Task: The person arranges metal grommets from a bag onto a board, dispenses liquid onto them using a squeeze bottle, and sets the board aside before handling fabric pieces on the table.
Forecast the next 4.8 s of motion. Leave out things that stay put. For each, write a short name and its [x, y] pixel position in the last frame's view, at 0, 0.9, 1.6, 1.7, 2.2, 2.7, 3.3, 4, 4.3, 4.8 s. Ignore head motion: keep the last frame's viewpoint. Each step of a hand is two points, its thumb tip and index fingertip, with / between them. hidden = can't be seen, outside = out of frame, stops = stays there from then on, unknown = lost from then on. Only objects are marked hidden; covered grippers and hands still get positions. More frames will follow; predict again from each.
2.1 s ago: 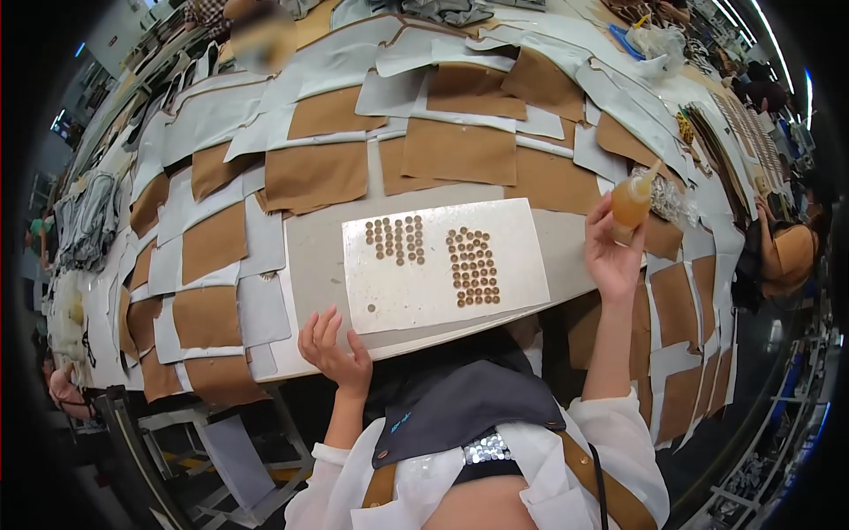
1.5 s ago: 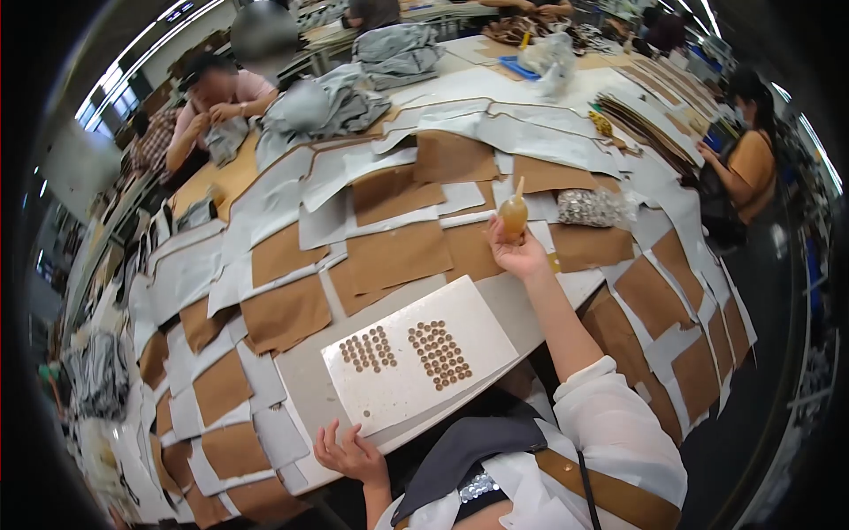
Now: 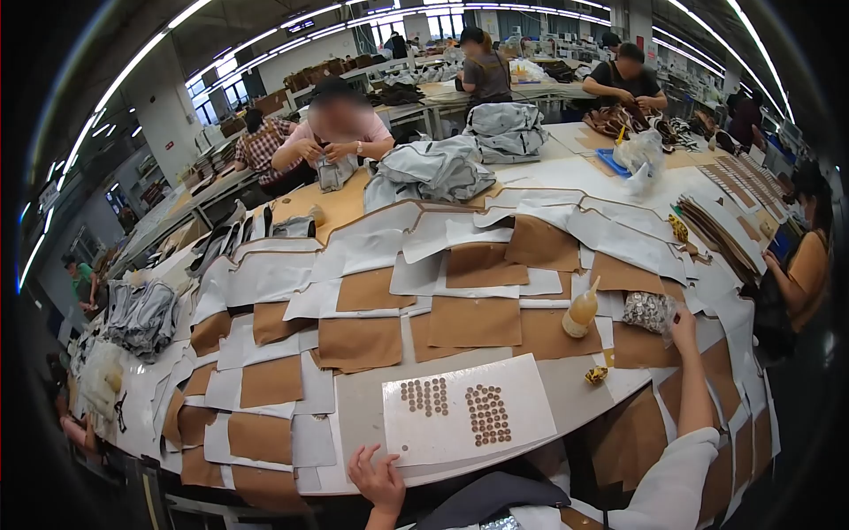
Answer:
handful of metal grommets: hidden hidden [701, 319] [677, 332] [515, 427] [517, 438] [457, 471] [461, 471] [462, 479] [464, 461]
small metal grommet: hidden hidden hidden hidden hidden hidden hidden [553, 359] [505, 390] [503, 390]
left hand: [388, 467]/[393, 462] [366, 467]/[373, 465] [489, 451]/[498, 442] [520, 436]/[534, 422] [508, 412]/[523, 409] [515, 423]/[528, 417] [454, 457]/[469, 453] [460, 458]/[473, 452] [472, 464]/[483, 458] [468, 440]/[485, 434]
right hand: [671, 318]/[673, 316] [684, 316]/[684, 313] [701, 321]/[700, 318] [679, 331]/[677, 327] [525, 421]/[525, 416] [606, 323]/[607, 317] [607, 321]/[609, 319] [558, 359]/[559, 356] [510, 388]/[512, 385] [507, 388]/[510, 388]

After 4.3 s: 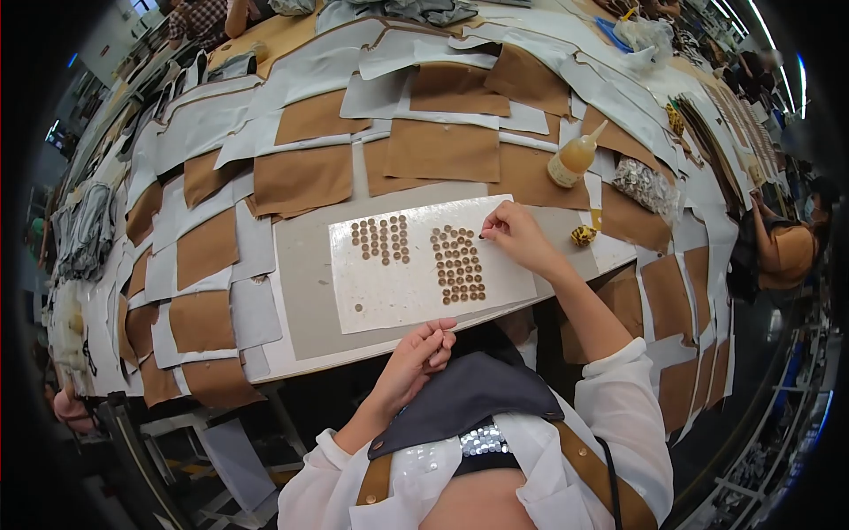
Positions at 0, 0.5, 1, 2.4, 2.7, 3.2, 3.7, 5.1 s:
handful of metal grommets: [431, 352] [433, 329] [471, 311] [426, 334] [430, 332] [443, 316] [442, 316] [459, 302]
small metal grommet: hidden hidden hidden hidden hidden [476, 278] [488, 247] [487, 242]
left hand: [442, 333]/[455, 324] [439, 300]/[457, 292] [482, 310]/[467, 257] [437, 313]/[455, 325] [432, 316]/[455, 315] [452, 287]/[474, 280] [447, 286]/[465, 276] [472, 290]/[474, 267]
right hand: [486, 235]/[488, 231] [482, 234]/[487, 235] [481, 307]/[483, 300] [485, 247]/[488, 245] [490, 255]/[485, 250] [484, 289]/[482, 281] [494, 250]/[497, 247] [482, 299]/[474, 292]

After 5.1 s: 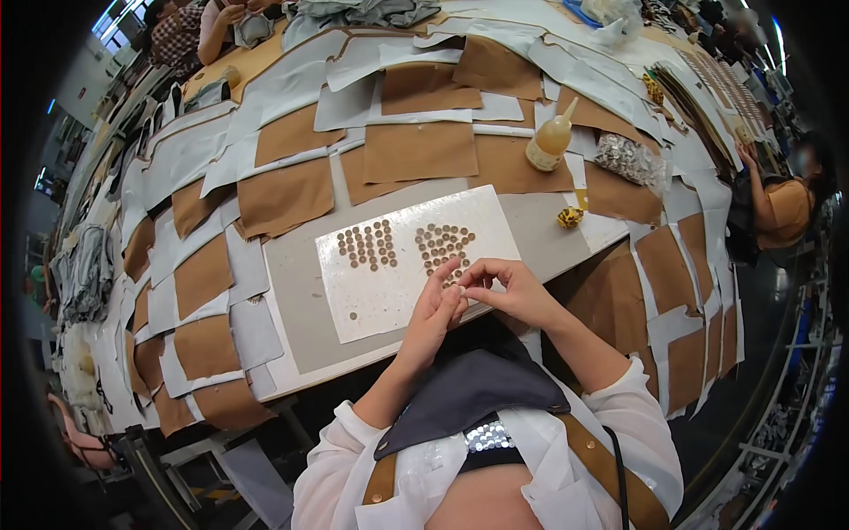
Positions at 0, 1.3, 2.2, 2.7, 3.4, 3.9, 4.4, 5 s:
handful of metal grommets: [448, 299] [415, 315] [438, 311] [441, 326] [436, 326] [435, 331] [450, 327] [469, 322]
small metal grommet: hidden hidden [465, 278] [477, 244] [471, 243] hidden hidden hidden
left hand: [459, 286]/[460, 263] [420, 295]/[422, 303] [442, 285]/[450, 297] [450, 301]/[461, 294] [443, 307]/[455, 312] [429, 305]/[432, 329] [453, 307]/[464, 325] [473, 310]/[476, 326]
right hand: [469, 293]/[461, 288] [474, 251]/[473, 248] [471, 287]/[466, 276] [482, 243]/[482, 239] [477, 244]/[488, 244] [657, 231]/[661, 226] [616, 229]/[620, 226] [486, 316]/[481, 309]

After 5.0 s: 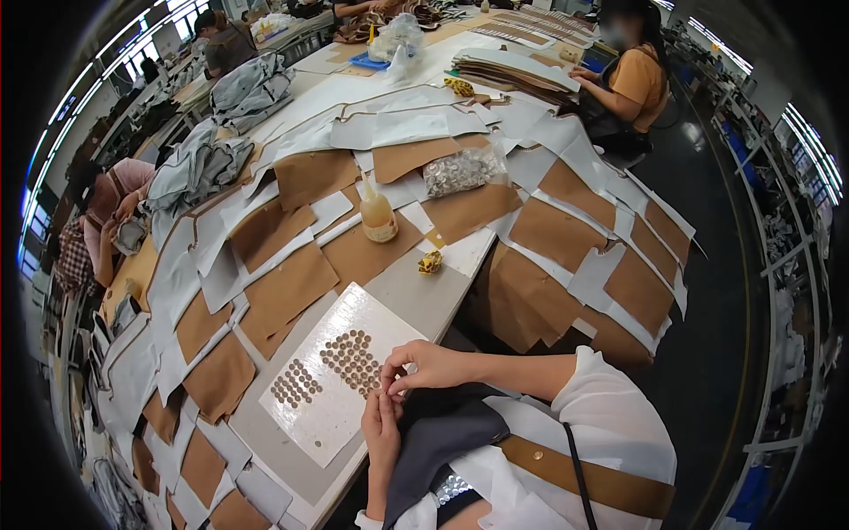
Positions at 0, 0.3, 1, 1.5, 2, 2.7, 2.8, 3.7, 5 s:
handful of metal grommets: [389, 403] [378, 413] [376, 419] [374, 413] [376, 406] [376, 416] [375, 420] [371, 417] [368, 410]
small metal grommet: [387, 392] [383, 350] [362, 345] hidden hidden hidden hidden hidden hidden
left hand: [384, 393]/[399, 402] [375, 401]/[390, 409] [373, 410]/[388, 417] [372, 399]/[386, 408] [375, 393]/[391, 400] [373, 404]/[388, 409] [372, 407]/[387, 411] [366, 404]/[384, 406] [364, 401]/[360, 378]
right hand: [393, 393]/[388, 389] [389, 351]/[389, 347] [368, 344]/[368, 343] [368, 348]/[371, 343] [375, 339]/[377, 335] [371, 342]/[372, 338] [371, 346]/[371, 343] [369, 349]/[370, 347] [381, 352]/[386, 350]

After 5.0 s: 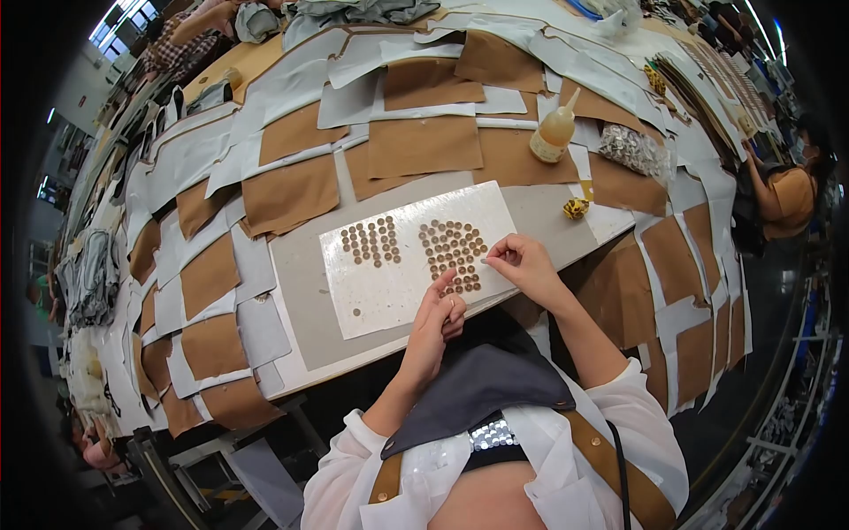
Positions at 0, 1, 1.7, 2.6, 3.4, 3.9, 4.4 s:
handful of metal grommets: [447, 310] [451, 313] [488, 336] [455, 332] [459, 335] [454, 337] [451, 332]
left hand: [453, 299]/[457, 273] [458, 300]/[465, 295] [502, 326]/[508, 332] [456, 306]/[477, 302] [470, 316]/[477, 297] [455, 316]/[471, 310] [449, 302]/[454, 281]
right hand: [490, 261]/[495, 261] [485, 289]/[486, 284] [506, 260]/[505, 254] [498, 273]/[493, 265] [494, 276]/[496, 272] [484, 268]/[493, 264] [469, 310]/[466, 304]

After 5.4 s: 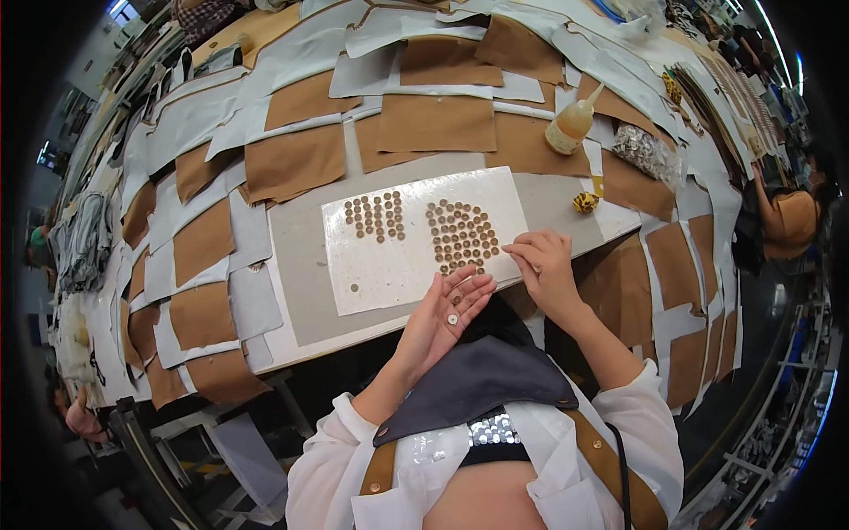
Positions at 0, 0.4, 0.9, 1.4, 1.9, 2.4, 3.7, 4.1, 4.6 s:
squeeze bottle of amber liquid: [570, 126] [570, 126] [570, 126] [570, 126] [570, 126] [570, 126] [572, 115] [576, 171] [541, 202]
handful of metal grommets: [454, 313] [458, 322] [447, 331] [454, 318] hidden hidden hidden hidden hidden
small metal grommet: hidden [482, 284] [488, 264] stops
small metal grommet: [452, 319] [458, 325] [447, 333] [454, 318] [476, 304] [498, 262] stops
left hand: [439, 271]/[473, 266] [450, 278]/[483, 274] [448, 297]/[467, 291] [426, 274]/[467, 268] [439, 277]/[475, 269] [466, 308]/[481, 321] [300, 335]/[306, 315] [312, 317]/[318, 297] [311, 297]/[314, 283]
right hand: [514, 264]/[507, 254] [489, 288]/[491, 284] [496, 264]/[500, 262] [479, 300]/[476, 290] [484, 305]/[489, 300] [503, 267]/[505, 265] [581, 125]/[555, 114] [593, 182]/[600, 151] [544, 217]/[572, 179]

